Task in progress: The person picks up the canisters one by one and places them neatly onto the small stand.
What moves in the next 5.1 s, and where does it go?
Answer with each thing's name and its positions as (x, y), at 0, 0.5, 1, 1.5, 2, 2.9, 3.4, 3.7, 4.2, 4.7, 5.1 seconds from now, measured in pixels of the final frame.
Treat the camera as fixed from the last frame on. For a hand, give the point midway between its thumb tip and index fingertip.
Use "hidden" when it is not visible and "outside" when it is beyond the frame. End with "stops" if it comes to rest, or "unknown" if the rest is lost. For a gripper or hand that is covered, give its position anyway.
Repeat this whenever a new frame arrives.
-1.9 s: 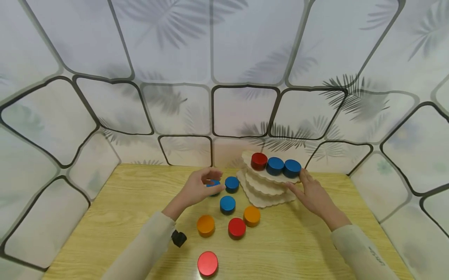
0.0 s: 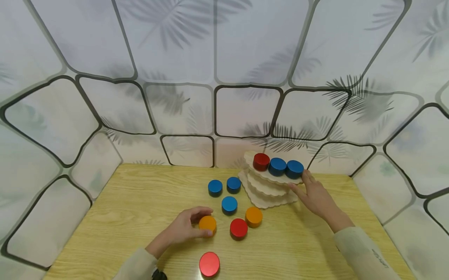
orange canister: (208, 226) (208, 226) (207, 226) (208, 226) (208, 224) (221, 189) (228, 173) (232, 165) (235, 160) (241, 156) (244, 155)
left hand: (212, 220) (212, 223) (212, 224) (211, 223) (212, 222) (224, 188) (232, 173) (235, 165) (239, 159) (244, 154) (247, 153)

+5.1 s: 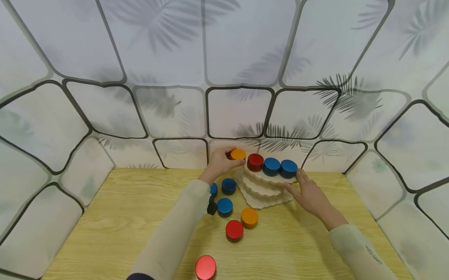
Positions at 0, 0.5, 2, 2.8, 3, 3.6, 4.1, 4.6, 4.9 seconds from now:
orange canister: (238, 156) (240, 156) (244, 152) stops
left hand: (241, 154) (241, 153) (243, 150) (244, 151) (243, 151) (241, 151) (229, 164) (227, 182) (221, 197)

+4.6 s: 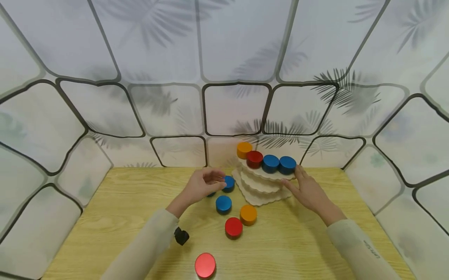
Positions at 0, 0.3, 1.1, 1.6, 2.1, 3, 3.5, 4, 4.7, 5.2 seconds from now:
red canister: (206, 265) (206, 265) (206, 265) (206, 265) (206, 265) (205, 263) (206, 262) (215, 242) (241, 209) (253, 196)
left hand: (225, 180) (219, 195) (207, 229) (206, 247) (206, 256) (207, 258) (207, 259) (216, 238) (243, 206) (254, 194)

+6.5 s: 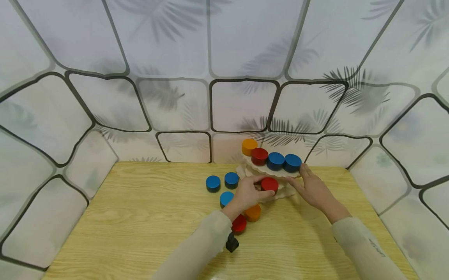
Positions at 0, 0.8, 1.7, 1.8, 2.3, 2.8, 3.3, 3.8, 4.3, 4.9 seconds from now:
left hand: (271, 184) (272, 179) (272, 182) (272, 182) (272, 183) (264, 182) (250, 187) (235, 190) (230, 193) (230, 195)

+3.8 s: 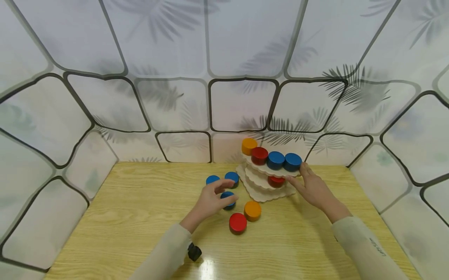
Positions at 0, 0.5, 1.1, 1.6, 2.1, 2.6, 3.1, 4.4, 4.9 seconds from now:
blue canister: (228, 201) (228, 201) (228, 201) (229, 201) (229, 202) (230, 199) (238, 189) (251, 181) (254, 178)
left hand: (235, 189) (230, 192) (230, 195) (231, 198) (231, 200) (232, 196) (240, 188) (254, 178) (256, 176)

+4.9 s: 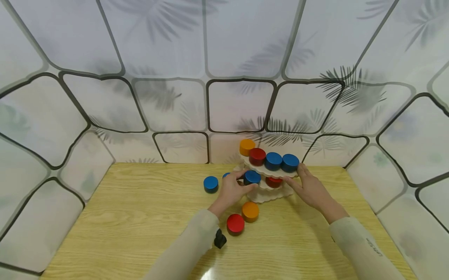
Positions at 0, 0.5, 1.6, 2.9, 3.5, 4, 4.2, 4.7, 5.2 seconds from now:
left hand: (253, 177) (254, 176) (256, 174) (256, 175) (245, 176) (226, 175) (220, 175) (214, 176) (214, 179)

